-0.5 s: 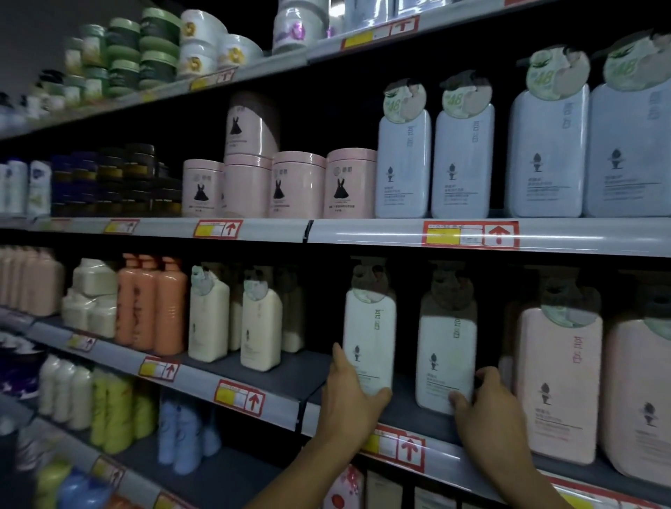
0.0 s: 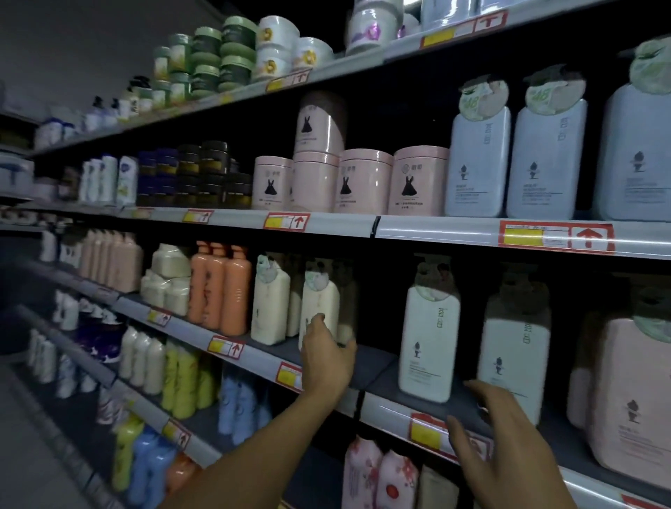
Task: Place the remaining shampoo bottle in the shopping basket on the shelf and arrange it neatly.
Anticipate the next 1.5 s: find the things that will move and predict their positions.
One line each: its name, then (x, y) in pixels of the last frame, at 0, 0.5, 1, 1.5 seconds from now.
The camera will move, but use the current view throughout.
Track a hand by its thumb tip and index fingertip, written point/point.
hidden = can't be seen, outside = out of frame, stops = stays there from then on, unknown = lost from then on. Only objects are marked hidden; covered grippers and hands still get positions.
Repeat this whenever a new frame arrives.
left hand: (351, 336)/(324, 314) (317, 335)/(292, 312) (280, 324)/(257, 304) (280, 327)/(259, 308)
right hand: (449, 452)/(460, 400) (334, 344)/(346, 330) (310, 331)/(332, 318) (310, 333)/(328, 319)

